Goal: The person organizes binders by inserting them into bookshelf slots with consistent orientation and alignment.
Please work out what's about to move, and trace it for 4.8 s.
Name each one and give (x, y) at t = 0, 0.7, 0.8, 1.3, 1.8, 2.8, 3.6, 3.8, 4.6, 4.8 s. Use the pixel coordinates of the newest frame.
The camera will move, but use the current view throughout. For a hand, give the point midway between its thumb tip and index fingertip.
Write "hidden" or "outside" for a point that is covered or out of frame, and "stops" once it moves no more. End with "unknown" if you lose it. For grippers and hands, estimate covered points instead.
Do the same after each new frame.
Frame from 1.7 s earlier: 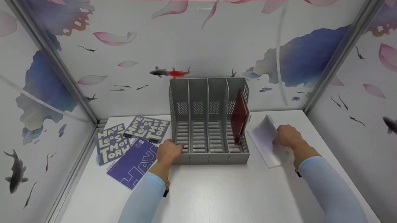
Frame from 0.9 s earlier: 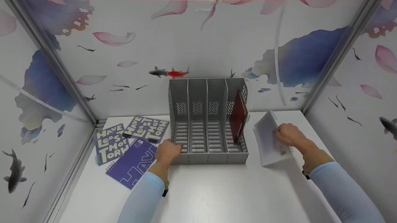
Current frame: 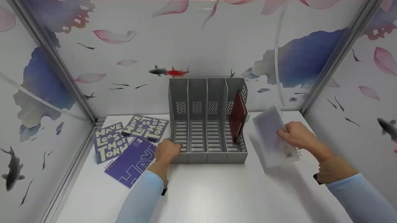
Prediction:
translucent white binder notebook: (275, 137) (276, 147) (277, 147) (263, 142) (253, 138) (238, 122) (227, 115) (224, 115) stops
right hand: (285, 135) (286, 146) (287, 145) (280, 146) (271, 147) (248, 134) (231, 133) (227, 133) stops

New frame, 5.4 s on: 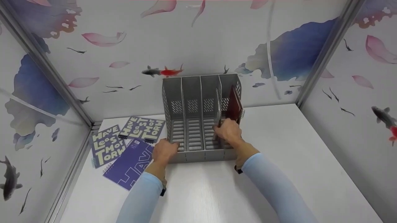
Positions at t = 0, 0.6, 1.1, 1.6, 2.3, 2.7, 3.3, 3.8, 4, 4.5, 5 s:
left hand: (176, 143) (177, 144) (177, 144) (175, 141) (164, 139) (151, 138) (141, 147) (137, 152) (135, 155) stops
right hand: (220, 129) (226, 134) (240, 134) (240, 140) stops

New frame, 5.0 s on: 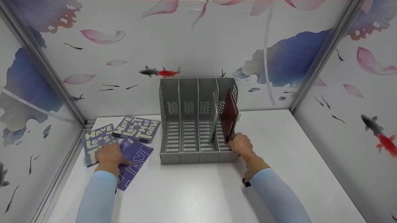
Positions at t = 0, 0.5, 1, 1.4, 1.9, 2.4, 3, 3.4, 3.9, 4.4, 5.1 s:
purple notebook with outlined HAVE lettering: (127, 164) (127, 165) (129, 167) (129, 165) (130, 155) (131, 150) (137, 143) (147, 141) (159, 133) (177, 128) (193, 121)
left hand: (128, 156) (122, 153) (126, 159) (129, 158) (128, 151) (131, 147) (135, 148) (144, 148) (154, 141) (174, 138) (191, 137)

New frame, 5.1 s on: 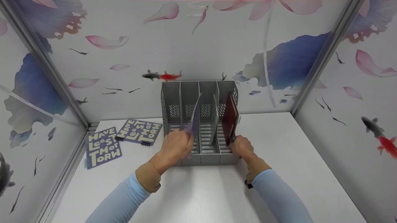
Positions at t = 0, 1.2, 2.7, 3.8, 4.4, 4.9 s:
purple notebook with outlined HAVE lettering: (194, 123) (206, 116) (213, 117) (213, 117) (212, 121) (212, 121)
left hand: (192, 139) (207, 133) (214, 137) (215, 137) (207, 137) (193, 134)

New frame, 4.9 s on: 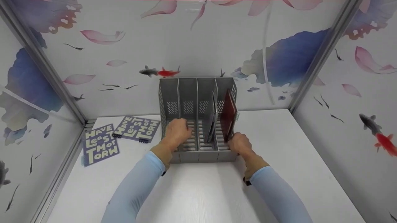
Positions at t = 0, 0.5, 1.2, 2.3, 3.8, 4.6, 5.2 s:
cream-lettered notebook with light blue rings: (101, 145) (101, 145) (101, 145) (101, 145) (100, 157) stops
left hand: (191, 131) (171, 129) (152, 129) (120, 151) (115, 158) (103, 159) (100, 161)

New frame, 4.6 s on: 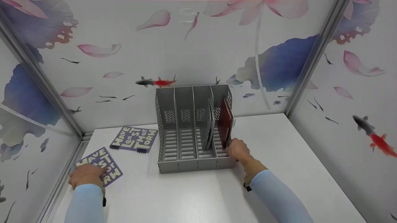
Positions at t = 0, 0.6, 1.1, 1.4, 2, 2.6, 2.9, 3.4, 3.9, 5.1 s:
cream-lettered notebook with light blue rings: (99, 168) (99, 167) (98, 165) (98, 161) (102, 148) (114, 141) (123, 138) (136, 133) (149, 133) (179, 124)
left hand: (101, 171) (98, 173) (101, 167) (96, 163) (102, 150) (113, 147) (122, 146) (138, 145) (150, 146) (181, 141)

